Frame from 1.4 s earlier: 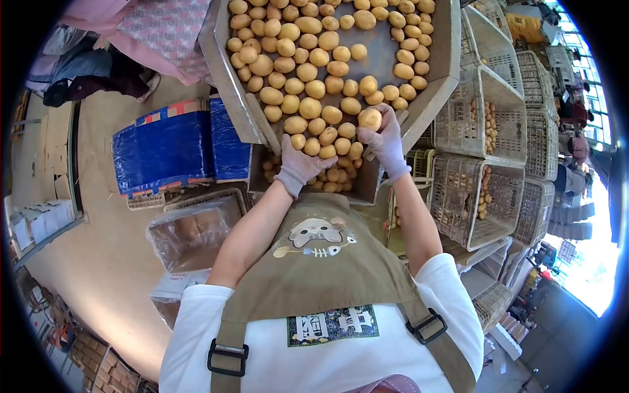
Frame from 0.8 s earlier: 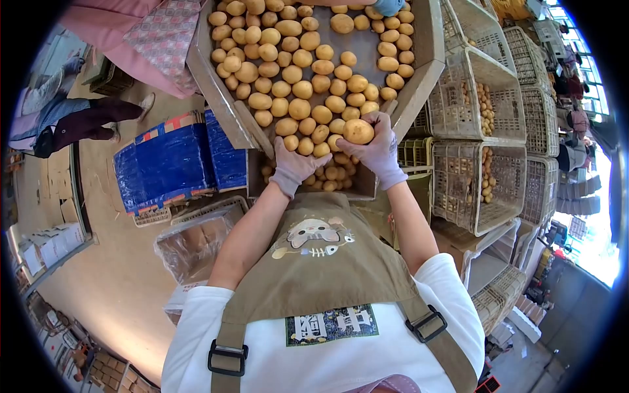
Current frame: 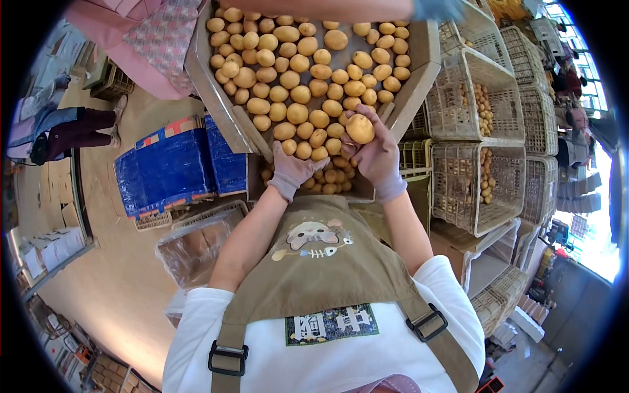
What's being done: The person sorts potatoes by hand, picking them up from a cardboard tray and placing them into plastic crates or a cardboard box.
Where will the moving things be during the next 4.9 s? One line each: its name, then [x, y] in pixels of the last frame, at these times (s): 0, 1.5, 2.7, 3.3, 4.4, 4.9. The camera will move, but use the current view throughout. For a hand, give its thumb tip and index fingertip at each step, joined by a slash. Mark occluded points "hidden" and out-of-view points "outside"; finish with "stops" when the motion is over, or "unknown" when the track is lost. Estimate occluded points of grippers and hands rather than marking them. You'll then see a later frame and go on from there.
yellow potato: hidden hidden hidden hidden [364, 113] [437, 131]
left hand: [300, 140]/[315, 128] [290, 140]/[310, 128] [288, 141]/[299, 137] [273, 136]/[301, 132] [277, 139]/[309, 135] [278, 139]/[307, 133]
right hand: [375, 124]/[359, 107] [339, 165]/[337, 146] [337, 130]/[336, 108] [329, 147]/[325, 119] [354, 115]/[362, 103] [425, 133]/[441, 128]

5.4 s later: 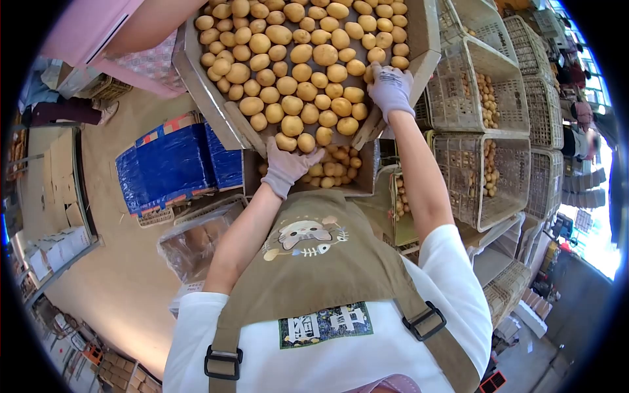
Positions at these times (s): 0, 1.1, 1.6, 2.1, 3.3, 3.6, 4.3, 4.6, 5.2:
yellow potato: [371, 74] [410, 57] hidden hidden hidden hidden hidden hidden hidden
large yellow potato: [325, 55] [325, 55] [308, 63] [397, 116] hidden hidden hidden hidden hidden
left hand: [274, 133]/[301, 128] [262, 130]/[291, 136] [264, 130]/[294, 131] [267, 126]/[300, 127] [267, 126]/[298, 124] [267, 130]/[294, 131] [269, 129]/[297, 126] stops
right hand: [374, 78]/[376, 69] [406, 65]/[406, 58] [309, 68]/[325, 54] [396, 129]/[396, 97] [330, 137]/[329, 121] [325, 129]/[323, 117] [287, 99]/[281, 86] [293, 99]/[292, 86] [300, 100]/[292, 86]

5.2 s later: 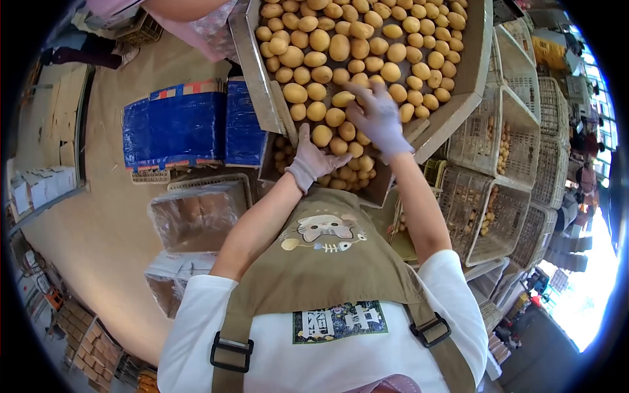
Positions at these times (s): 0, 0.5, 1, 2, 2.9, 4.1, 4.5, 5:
yellow potato: [321, 75] [338, 74] [509, 130] hidden hidden hidden hidden hidden
large yellow potato: [391, 72] [391, 72] [391, 72] [425, 136] hidden hidden hidden hidden
yellow potato: hidden hidden hidden hidden hidden [383, 131] [423, 189] hidden
left hand: [305, 122]/[334, 130] [307, 122]/[338, 129] [306, 118]/[335, 122] [337, 136]/[341, 120] [339, 157]/[336, 150] [307, 119]/[342, 129] [305, 119]/[342, 126] [314, 126]/[326, 135]
right hand: [353, 104]/[350, 89] [336, 91]/[332, 73] [471, 124]/[488, 114] [410, 151]/[419, 111] [361, 170]/[363, 151] [374, 140]/[389, 122] [413, 194]/[430, 182] [369, 150]/[371, 132]

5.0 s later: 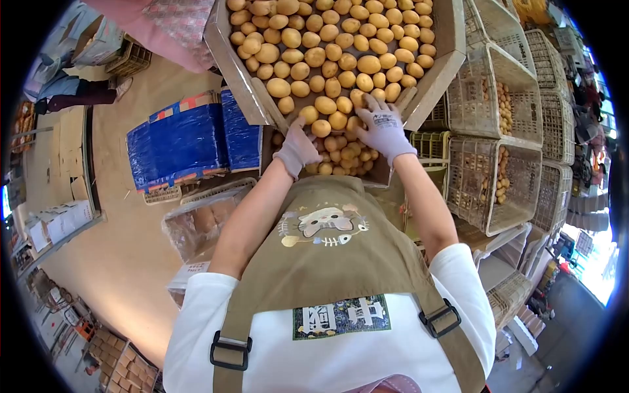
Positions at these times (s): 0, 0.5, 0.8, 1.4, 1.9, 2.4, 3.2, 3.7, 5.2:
left hand: [301, 113]/[317, 121] [299, 98]/[329, 102] [298, 106]/[327, 104] [333, 138]/[323, 117] [314, 103]/[316, 109] [287, 109]/[321, 109] [290, 109]/[334, 110] [289, 108]/[332, 112] [284, 113]/[323, 110]
right hand: [359, 126]/[358, 107] [349, 118]/[346, 94] [344, 115]/[343, 89] [345, 126]/[342, 100] [347, 127]/[343, 106] [315, 118]/[311, 105] [540, 92]/[573, 89] [380, 101]/[379, 69] [286, 89]/[291, 76]

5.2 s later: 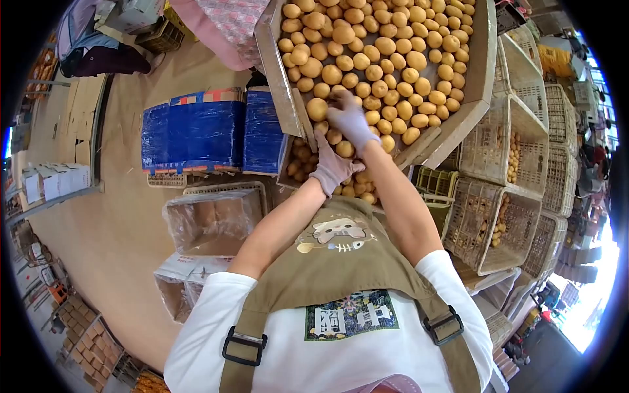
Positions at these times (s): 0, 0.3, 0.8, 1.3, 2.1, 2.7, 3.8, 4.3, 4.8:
round yellow potato: [316, 109] [318, 107] [403, 147] [496, 316] hidden hidden hidden hidden hidden
plastic-lined cardboard box: [213, 222] [213, 222] [213, 222] [211, 222] [210, 222] [215, 231] [278, 188] [325, 182] [332, 178]
left hand: [316, 129]/[351, 133] [318, 128]/[349, 132] [320, 125]/[355, 125] [336, 126]/[360, 125] [238, 219]/[238, 215] [241, 248]/[238, 251] [339, 214]/[336, 211] [335, 228]/[333, 204] [326, 142]/[340, 149]
right hand: [325, 107]/[330, 95] [316, 111]/[325, 94] [405, 162]/[406, 127] [500, 258]/[503, 248] [333, 145]/[330, 119] [332, 145]/[328, 123] [332, 146]/[328, 122] [334, 146]/[331, 122] [352, 143]/[349, 120]

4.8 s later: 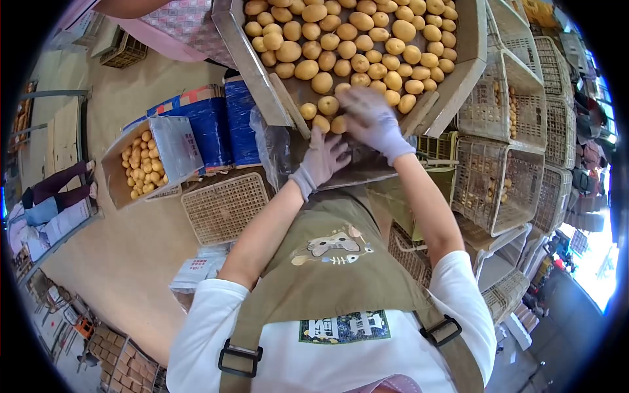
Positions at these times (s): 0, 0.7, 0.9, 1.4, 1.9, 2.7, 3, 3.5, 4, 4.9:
round yellow potato: hidden hidden hidden hidden [517, 247] [521, 264] hidden hidden hidden hidden
yellow potato: hidden hidden hidden [377, 79] [546, 117] hidden hidden hidden hidden hidden
yellow potato: hidden hidden hidden hidden [362, 104] [362, 104] [362, 104] [362, 97] [523, 61] hidden
left hand: [317, 124]/[333, 128] [310, 114]/[347, 111] [312, 115]/[346, 111] [313, 116]/[348, 110] [313, 116]/[348, 105] [313, 114]/[347, 107] stops
right hand: [346, 122]/[338, 97] [372, 90]/[369, 77] [371, 85]/[365, 65] [375, 97]/[373, 76] [463, 82]/[468, 68] [525, 253]/[523, 242] [470, 151]/[475, 137] [361, 106]/[371, 87] [513, 78]/[525, 68] [376, 128]/[372, 106]

